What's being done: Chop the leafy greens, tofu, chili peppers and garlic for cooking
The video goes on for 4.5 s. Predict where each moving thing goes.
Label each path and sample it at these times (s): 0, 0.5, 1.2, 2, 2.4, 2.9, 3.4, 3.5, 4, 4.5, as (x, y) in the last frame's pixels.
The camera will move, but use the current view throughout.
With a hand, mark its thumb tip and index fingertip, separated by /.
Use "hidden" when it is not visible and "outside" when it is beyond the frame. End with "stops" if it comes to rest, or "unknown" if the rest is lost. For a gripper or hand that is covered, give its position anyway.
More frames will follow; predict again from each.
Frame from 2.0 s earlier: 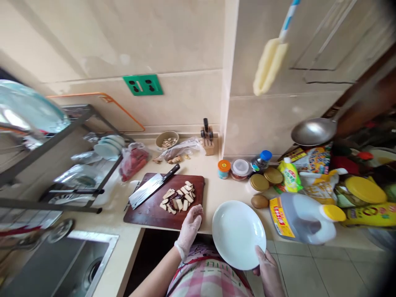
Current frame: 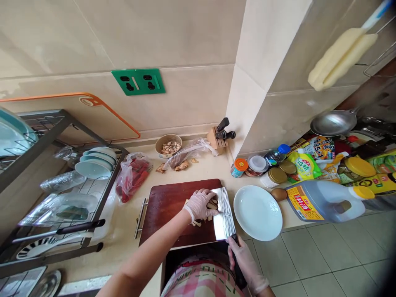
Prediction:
cleaver with black handle: (225, 219) (210, 213) (273, 224) (287, 223) (289, 224) (292, 231) (259, 224) (241, 221) (209, 215) (209, 218)
larger bunch of tofu slices: (211, 205) (203, 197) (261, 204) (269, 214) (272, 215) (270, 210) (268, 213) stops
smaller bunch of tofu slices: (192, 212) (192, 212) (192, 212) (192, 212) (192, 212) (192, 212) (192, 212) (191, 210) (196, 205) (202, 201)
left hand: (218, 215)/(217, 196) (212, 208)/(211, 191) (273, 210)/(270, 193) (273, 208)/(269, 198) (274, 206)/(272, 196) (279, 222)/(270, 198) (227, 226)/(225, 209) (203, 227)/(197, 209) (205, 222)/(198, 195) (211, 208)/(207, 196)
right hand: (228, 235)/(228, 243) (211, 226)/(212, 232) (268, 235)/(268, 244) (294, 248)/(289, 243) (298, 250)/(294, 245) (305, 259)/(298, 255) (274, 249)/(276, 260) (253, 239)/(256, 250) (215, 230)/(216, 234) (211, 237)/(212, 243)

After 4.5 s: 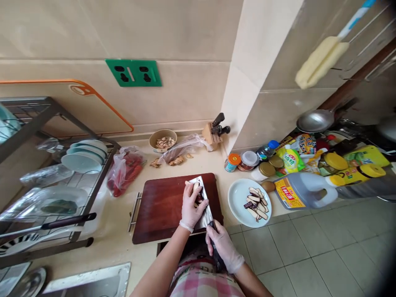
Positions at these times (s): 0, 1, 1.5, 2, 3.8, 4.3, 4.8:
cleaver with black handle: (204, 208) (276, 224) (280, 224) hidden (181, 188) stops
smaller bunch of tofu slices: (197, 193) (256, 197) (256, 199) hidden hidden hidden hidden
left hand: (205, 199)/(202, 187) (269, 221)/(269, 200) (268, 232)/(261, 198) (195, 244)/(183, 233) unknown
right hand: (206, 225)/(207, 231) (293, 245)/(290, 256) (299, 247)/(296, 258) unknown

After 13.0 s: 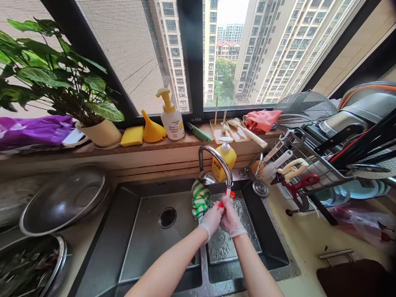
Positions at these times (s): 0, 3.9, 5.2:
pair of long red peppers: (225, 200) hidden outside
beige colander basket of vegetables: hidden (294, 244) (308, 249)
left hand: (225, 211)/(225, 208) (295, 259)/(294, 256) (283, 251)/(278, 255)

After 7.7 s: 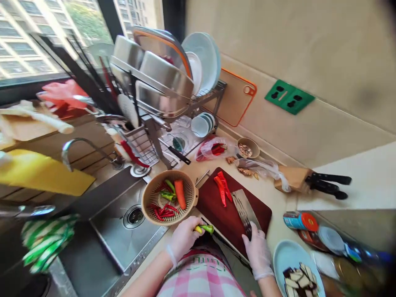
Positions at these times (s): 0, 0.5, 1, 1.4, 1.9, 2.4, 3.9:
cleaver with black handle: (246, 212) (270, 236) (257, 219) (252, 211) (276, 228) (274, 224) (267, 209)
long green pepper: (204, 229) (244, 215) (245, 217) (245, 218) (242, 216) (229, 212) (234, 211)
left hand: (203, 232)/(205, 228) (242, 219)/(242, 217) (239, 220)/(237, 218) (237, 218)/(236, 218) (251, 228)/(250, 223) (254, 227)/(250, 224) (248, 222)/(244, 221)
right hand: (248, 234)/(252, 225) (265, 254)/(264, 243) (259, 244)/(255, 235) (252, 231)/(249, 229) (276, 250)/(271, 244) (276, 250)/(272, 248) (260, 228)/(256, 226)

